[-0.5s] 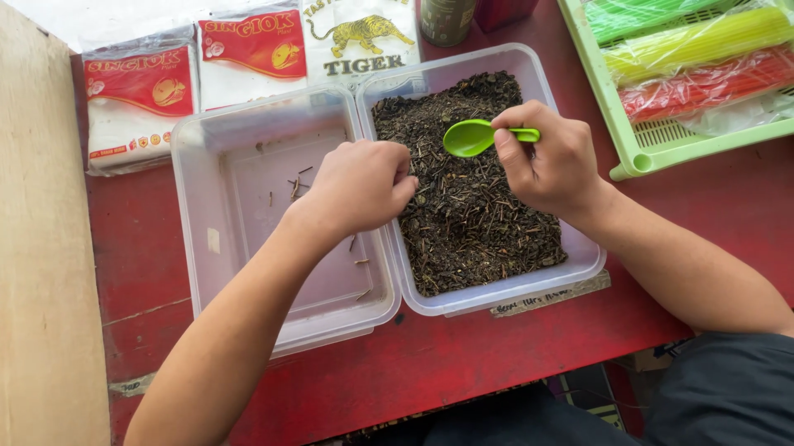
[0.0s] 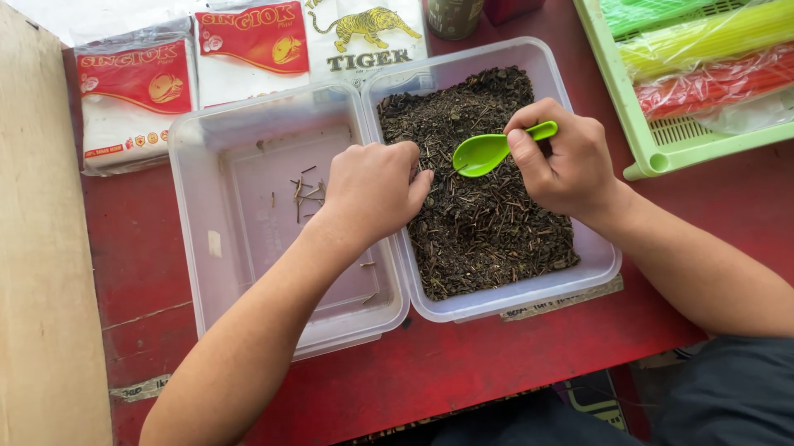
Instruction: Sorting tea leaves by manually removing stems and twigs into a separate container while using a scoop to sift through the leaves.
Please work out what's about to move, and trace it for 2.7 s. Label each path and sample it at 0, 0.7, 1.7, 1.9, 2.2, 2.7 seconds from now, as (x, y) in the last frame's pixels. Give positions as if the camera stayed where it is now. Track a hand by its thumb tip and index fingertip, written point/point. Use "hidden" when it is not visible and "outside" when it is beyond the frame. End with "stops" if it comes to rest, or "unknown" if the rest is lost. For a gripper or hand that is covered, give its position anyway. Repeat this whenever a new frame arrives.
left hand: (425, 176)/(400, 182) (425, 174)/(402, 181) (454, 179)/(404, 172) (448, 176)/(406, 172) (451, 198)/(407, 175) (454, 189)/(406, 173)
right hand: (517, 127)/(510, 131) (512, 121)/(509, 132) (504, 129)/(498, 139) (507, 125)/(502, 136) (503, 130)/(498, 140) (502, 132)/(495, 142)

